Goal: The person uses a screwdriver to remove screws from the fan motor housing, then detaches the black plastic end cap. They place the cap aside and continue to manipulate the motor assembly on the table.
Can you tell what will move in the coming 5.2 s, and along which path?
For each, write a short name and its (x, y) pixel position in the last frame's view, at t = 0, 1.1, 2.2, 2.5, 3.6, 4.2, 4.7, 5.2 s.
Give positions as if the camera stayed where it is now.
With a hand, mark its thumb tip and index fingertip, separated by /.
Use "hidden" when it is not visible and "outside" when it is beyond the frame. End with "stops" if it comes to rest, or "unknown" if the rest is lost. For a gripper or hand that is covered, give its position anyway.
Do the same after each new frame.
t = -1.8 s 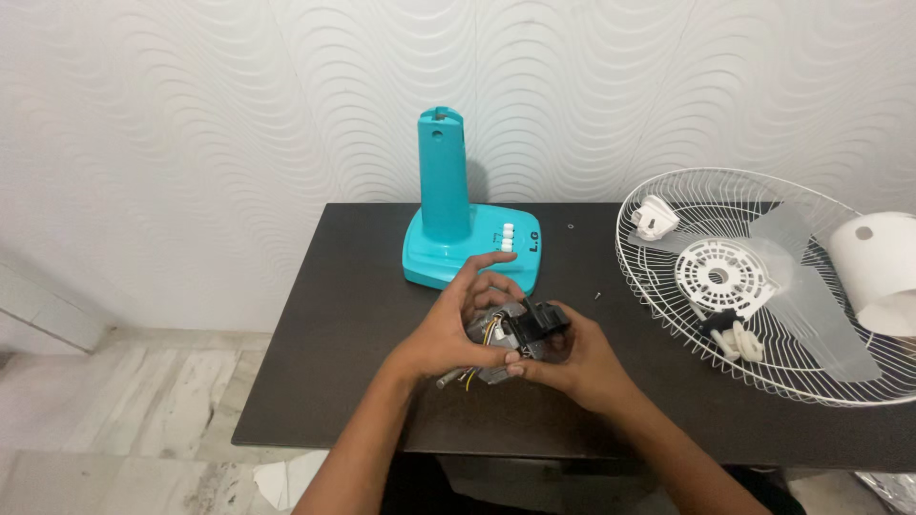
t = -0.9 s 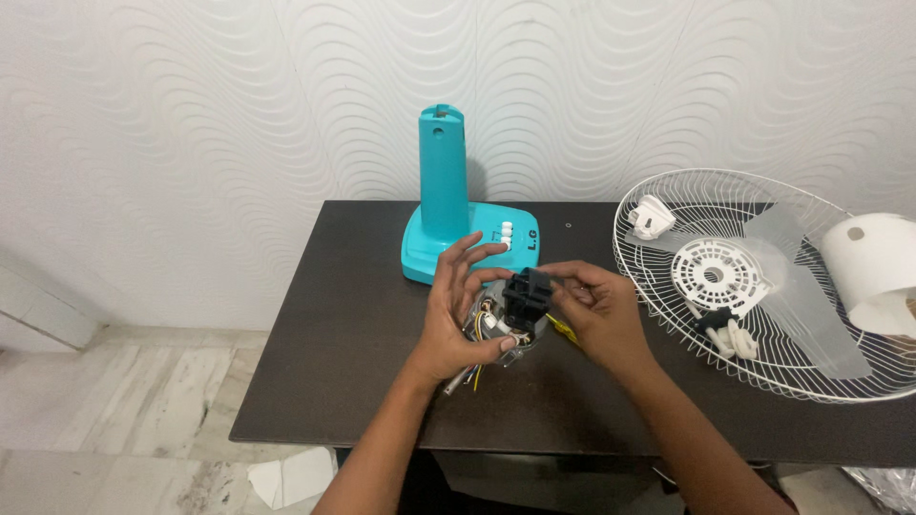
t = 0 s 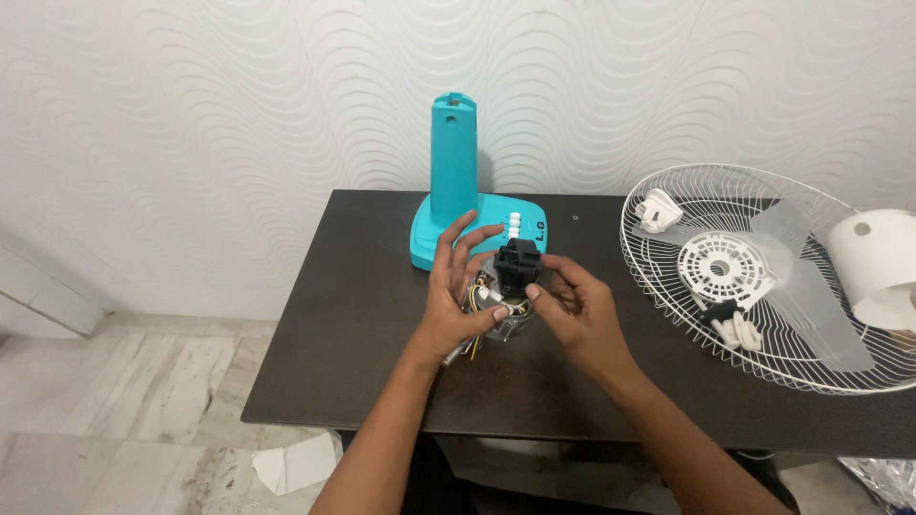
fan motor with black plastic cap: (504, 289) (505, 293) (516, 313) (517, 314) (457, 305) (485, 300) (459, 286) (446, 282)
left hand: (510, 311)/(475, 210) (509, 318)/(465, 215) (518, 281)/(536, 256) (531, 312)/(546, 258) (469, 334)/(472, 266) (499, 335)/(517, 288) (487, 307)/(466, 262) (477, 292)/(427, 250)
right hand: (529, 293)/(532, 262) (511, 340)/(538, 259) (497, 350)/(504, 299) (498, 351)/(504, 302) (534, 315)/(509, 300) (534, 296)/(532, 283) (525, 304)/(523, 296) (533, 305)/(518, 300)

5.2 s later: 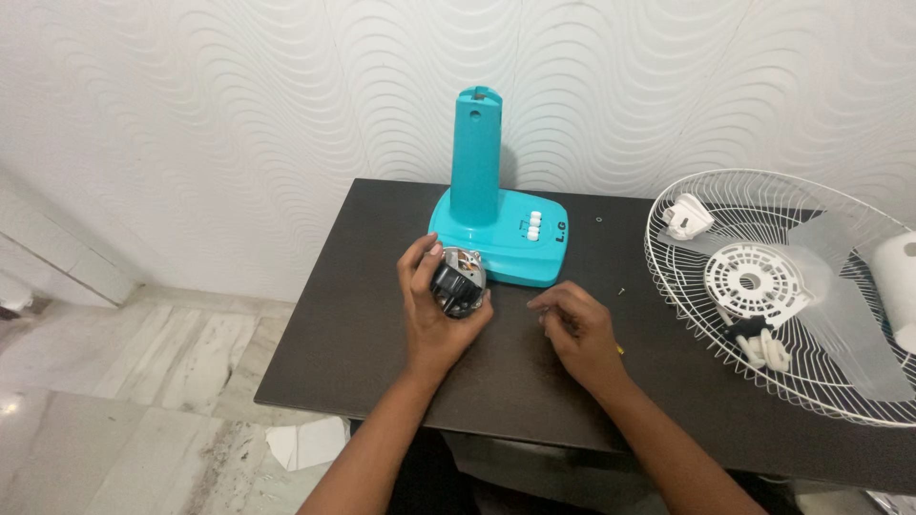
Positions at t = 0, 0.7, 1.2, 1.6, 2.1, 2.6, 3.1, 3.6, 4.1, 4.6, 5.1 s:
fan motor with black plastic cap: (458, 283) (464, 288) (463, 291) (464, 292) (467, 292) (468, 290) (471, 289) stops
small metal screw: hidden hidden hidden hidden hidden (554, 297) (539, 297) (526, 302) (533, 285) (512, 290) (505, 294)
left hand: (490, 295)/(440, 250) (499, 305)/(449, 265) (513, 318)/(470, 274) (510, 315)/(473, 274) (513, 320)/(479, 275) (505, 311)/(474, 271) (506, 313)/(488, 276) (508, 317)/(494, 280) stops
right hand: (547, 310)/(531, 304) (478, 317)/(479, 279) (484, 313)/(479, 273) (483, 314)/(480, 277) (485, 317)/(486, 280) (561, 271)/(582, 304) (546, 289)/(560, 277) (528, 305)/(531, 297) (537, 292)/(537, 285) (526, 300)/(521, 285) (512, 305)/(510, 291)

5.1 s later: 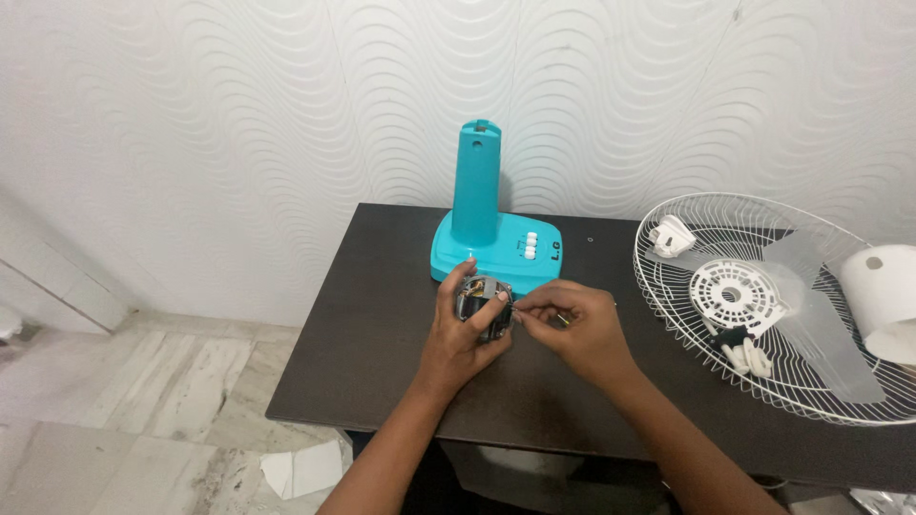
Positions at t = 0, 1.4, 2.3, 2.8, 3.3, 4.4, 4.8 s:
fan motor with black plastic cap: (484, 306) (476, 304) (478, 305) (486, 306) (493, 311) (498, 311) (510, 314)
yellow screwdriver: (563, 319) (563, 319) (563, 319) (586, 337) (583, 326) (583, 336) (599, 344)
left hand: (514, 333)/(504, 295) (513, 329)/(492, 288) (512, 323)/(490, 287) (515, 333)/(508, 295) (518, 341)/(521, 307) (516, 349)/(534, 312) (522, 331)/(563, 321)
right hand: (519, 319)/(517, 305) (505, 318)/(508, 297) (510, 317)/(518, 304) (588, 349)/(592, 336) (586, 338)/(581, 314) (578, 346)/(591, 333) (597, 354)/(606, 342)

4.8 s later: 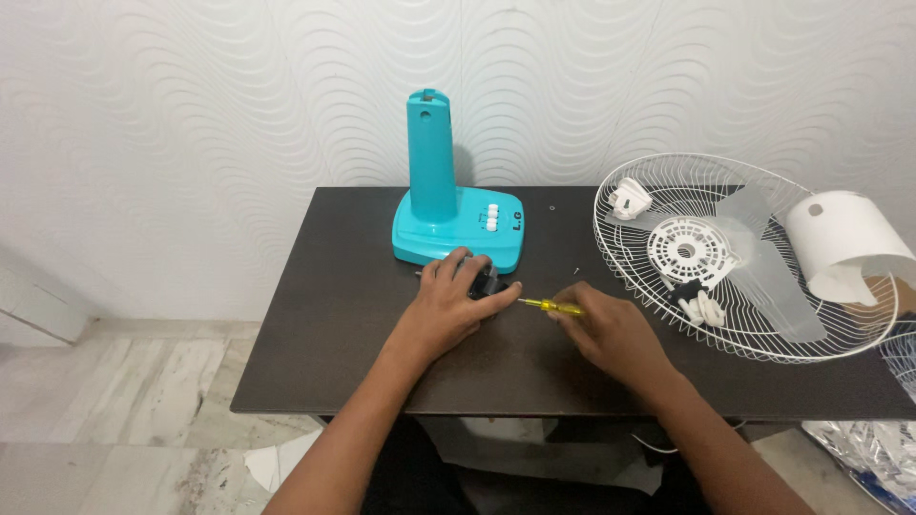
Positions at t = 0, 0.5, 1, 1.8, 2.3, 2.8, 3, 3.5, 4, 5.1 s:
right hand: (554, 316)/(562, 304) (556, 317)/(555, 301) (561, 314)/(553, 301) (552, 320)/(557, 309) (553, 317)/(555, 304) (549, 330)/(555, 296) (552, 323)/(559, 312) (549, 321)/(555, 312) (549, 314)/(552, 313) (538, 318)/(542, 305)

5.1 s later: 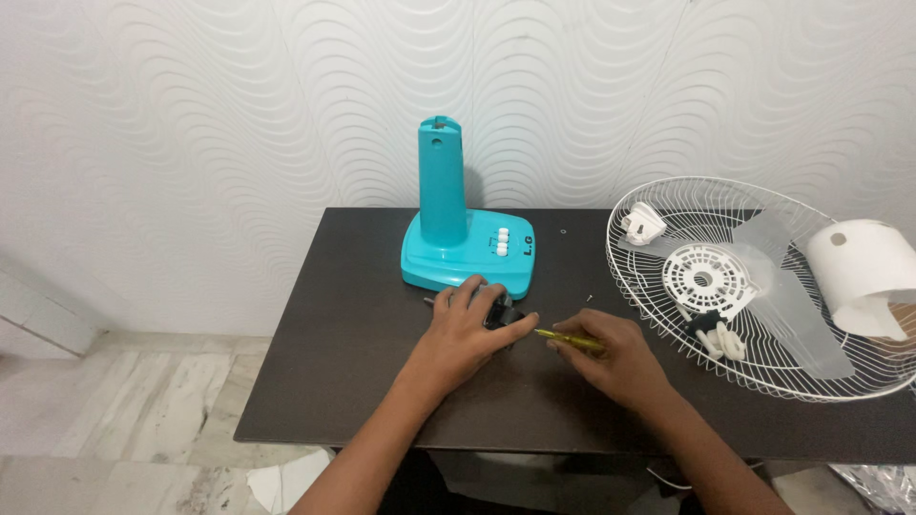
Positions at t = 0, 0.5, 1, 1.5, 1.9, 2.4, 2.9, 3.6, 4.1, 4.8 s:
fan motor with black plastic cap: (487, 313) (470, 326) (473, 327) (491, 331) (495, 331) (495, 328) (495, 335) (501, 335) (500, 333) (490, 330)
yellow screwdriver: (561, 336) (565, 336) (555, 349) (573, 353) (571, 355) (565, 356) (563, 357) (555, 357) (558, 360) (576, 363)
left hand: (501, 328)/(535, 318) (499, 344)/(471, 306) (502, 349)/(485, 314) (480, 357)/(539, 320) (473, 374)/(537, 313) (475, 368)/(537, 320) (473, 379)/(533, 315) (473, 377)/(534, 322) (472, 378)/(531, 319) (472, 374)/(523, 303)
right hand: (552, 347)/(556, 334) (562, 345)/(557, 323) (546, 355)/(543, 332) (556, 363)/(558, 338) (549, 360)/(552, 343) (543, 349)/(547, 364) (554, 356)/(552, 338) (550, 355)/(547, 344) (547, 353)/(546, 343) (576, 327)/(575, 310)

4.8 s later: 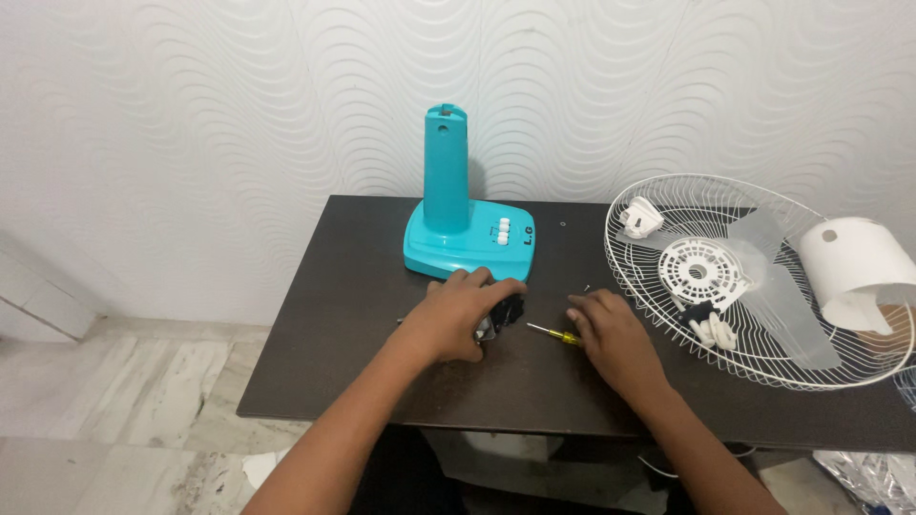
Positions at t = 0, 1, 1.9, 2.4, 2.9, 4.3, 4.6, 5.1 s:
fan motor with black plastic cap: (490, 315) (488, 308) (428, 298) (444, 308) (448, 310) (456, 311) (456, 312) (471, 316)
small metal screw: (587, 288) (568, 297) (510, 310) (471, 318) (475, 318) (479, 322) (480, 322) hidden
left hand: (471, 357)/(523, 288) (473, 353)/(491, 280) (469, 313)/(415, 261) (483, 325)/(435, 269) (481, 325)/(442, 272) (484, 330)/(448, 273) (484, 330)/(449, 272) (481, 343)/(467, 278)
right hand: (573, 315)/(573, 298) (572, 308)/(564, 293) (511, 309)/(495, 305) (479, 325)/(475, 311) (477, 325)/(478, 317) (482, 333)/(481, 320) (482, 331)/(484, 325) (581, 348)/(589, 333)

